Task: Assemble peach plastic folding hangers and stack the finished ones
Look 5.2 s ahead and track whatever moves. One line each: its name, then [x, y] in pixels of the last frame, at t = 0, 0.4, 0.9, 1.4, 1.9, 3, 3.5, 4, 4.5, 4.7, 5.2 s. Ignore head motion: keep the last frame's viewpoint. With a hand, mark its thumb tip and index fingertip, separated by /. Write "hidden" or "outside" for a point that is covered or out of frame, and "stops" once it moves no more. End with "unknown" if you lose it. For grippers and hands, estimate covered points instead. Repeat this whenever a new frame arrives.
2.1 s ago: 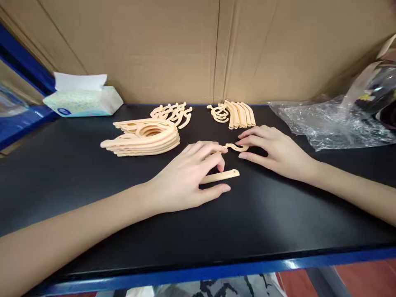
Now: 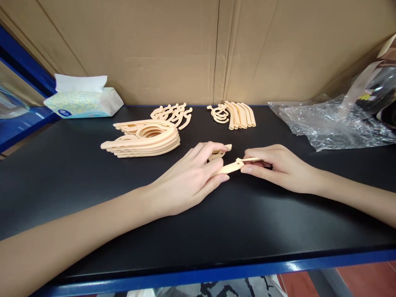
peach folding hanger: [220, 165] [221, 166] [222, 168] [222, 169] [223, 169] [221, 175] [220, 168] [218, 166] [220, 166] [221, 165] [230, 163]
small curved peach hanger link: [251, 159] [254, 165] [251, 164] [252, 167] [253, 171] [238, 167] [226, 165] [223, 168] [221, 170] [225, 172] [238, 168]
left hand: [227, 177]/[217, 182] [226, 178]/[220, 182] [227, 180]/[217, 186] [227, 180]/[218, 185] [228, 180]/[221, 183] [215, 159]/[218, 153] [209, 155]/[211, 141] [211, 159]/[212, 143] [210, 159]/[222, 144] [206, 158]/[226, 147] [211, 166]/[223, 148]
right hand: [241, 170]/[257, 174] [244, 171]/[263, 175] [241, 174]/[263, 174] [242, 175]/[262, 177] [241, 172]/[258, 174] [248, 186]/[236, 183] [243, 184]/[235, 177] [245, 177]/[233, 173] [243, 168]/[234, 163] [243, 166]/[235, 160] [245, 156]/[238, 151]

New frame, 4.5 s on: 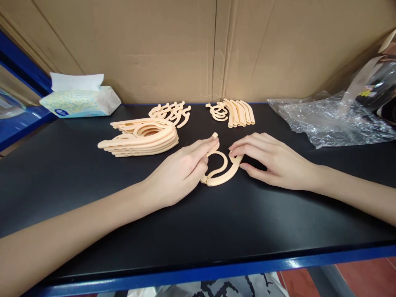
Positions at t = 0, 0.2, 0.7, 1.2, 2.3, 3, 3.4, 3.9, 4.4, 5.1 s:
peach folding hanger: [218, 164] [220, 163] [228, 161] [227, 165] [225, 159] [143, 110] [141, 125] stops
small curved peach hanger link: [220, 168] [224, 170] [237, 166] [238, 161] [235, 148] hidden hidden hidden hidden hidden
left hand: [208, 157]/[221, 142] [204, 157]/[224, 145] [210, 164]/[222, 146] [226, 183]/[221, 145] [222, 176]/[226, 138] [148, 120]/[147, 93] [146, 133]/[145, 111] [146, 138]/[146, 115] [145, 138]/[147, 113] [149, 140]/[146, 109]
right hand: [242, 166]/[233, 161] [242, 164]/[233, 158] [244, 154]/[237, 149] [239, 187]/[231, 159] [241, 159]/[254, 166] [248, 143]/[243, 157] [244, 151]/[242, 161] [243, 154]/[242, 162] stops

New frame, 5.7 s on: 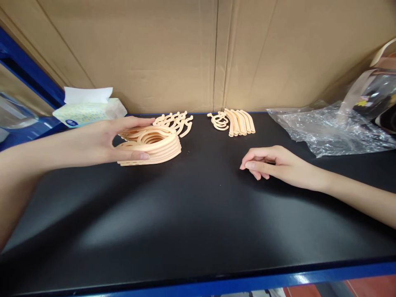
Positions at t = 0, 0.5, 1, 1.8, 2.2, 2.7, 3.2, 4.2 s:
long peach hanger arm: hidden hidden hidden [245, 121] [245, 121] [251, 122] [263, 119] [230, 170]
long peach hanger arm: hidden hidden hidden [250, 120] [250, 120] [258, 122] [265, 124] [229, 174]
left hand: [151, 153]/[152, 120] [170, 154]/[169, 113] [226, 187]/[230, 164] [223, 170]/[222, 151] unknown
right hand: [243, 166]/[244, 174] [244, 166]/[244, 174] [243, 166]/[243, 173] [260, 132]/[257, 131] [252, 122]/[247, 126] [252, 117]/[254, 122] [264, 122]/[265, 117] [241, 175]/[243, 173]

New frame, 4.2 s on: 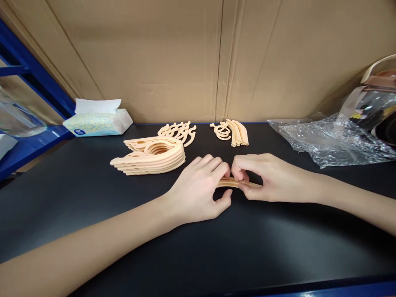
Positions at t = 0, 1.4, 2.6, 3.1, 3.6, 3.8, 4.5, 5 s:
long peach hanger arm: [235, 181] [241, 192] [239, 197] stops
long peach hanger arm: [235, 185] [245, 199] [245, 204] stops
peach hanger hook: [223, 134] [213, 132] hidden [225, 185] [224, 185] [224, 185] [223, 191] [219, 192]
small curved peach hanger link: hidden hidden hidden [190, 138] [187, 139] [188, 143] [204, 143] [198, 142]
left hand: [227, 189]/[225, 183] [225, 200]/[226, 195] [213, 170]/[226, 171] [215, 176]/[225, 172] [214, 176]/[224, 172] [214, 176]/[223, 172] [215, 179]/[216, 185] [213, 175]/[210, 181]
right hand: [246, 186]/[249, 184] [212, 124]/[215, 130] [216, 189]/[225, 187] [218, 150]/[216, 152] [184, 145]/[180, 141] [189, 144]/[190, 144] [217, 163]/[210, 156] [207, 158]/[199, 151]

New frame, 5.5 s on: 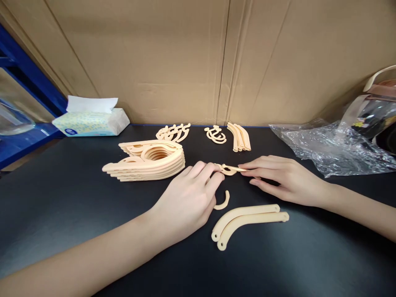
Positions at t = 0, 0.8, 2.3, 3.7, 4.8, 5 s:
long peach hanger arm: [243, 211] [243, 211] [239, 203] [238, 203] [234, 203] [234, 203]
long peach hanger arm: [250, 219] [250, 219] [246, 211] stops
peach hanger hook: [222, 202] [228, 202] [213, 171] [212, 171] [218, 188] [217, 188]
small curved peach hanger link: [231, 168] [246, 177] [247, 172] stops
small curved peach hanger link: [230, 173] [243, 181] [245, 177] stops
left hand: [214, 186]/[221, 179] [229, 198]/[235, 183] [226, 209]/[234, 206] [236, 216]/[239, 201] [217, 180]/[221, 174] [216, 178]/[221, 173]
right hand: [253, 182]/[239, 176] [257, 179]/[248, 178] [261, 169]/[254, 172] stops

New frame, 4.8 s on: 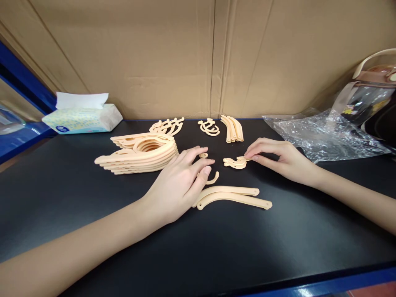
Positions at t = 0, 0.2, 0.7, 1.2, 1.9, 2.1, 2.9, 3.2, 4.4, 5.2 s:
peach hanger hook: [209, 177] [209, 177] [209, 177] [210, 178] [209, 178] [209, 178] [209, 170] [208, 165] stops
left hand: [207, 168]/[213, 164] [207, 167]/[213, 164] [208, 168]/[212, 163] [209, 170]/[211, 162] [209, 170]/[211, 162] [209, 170]/[211, 162] [215, 172]/[214, 165] [215, 174]/[212, 163] stops

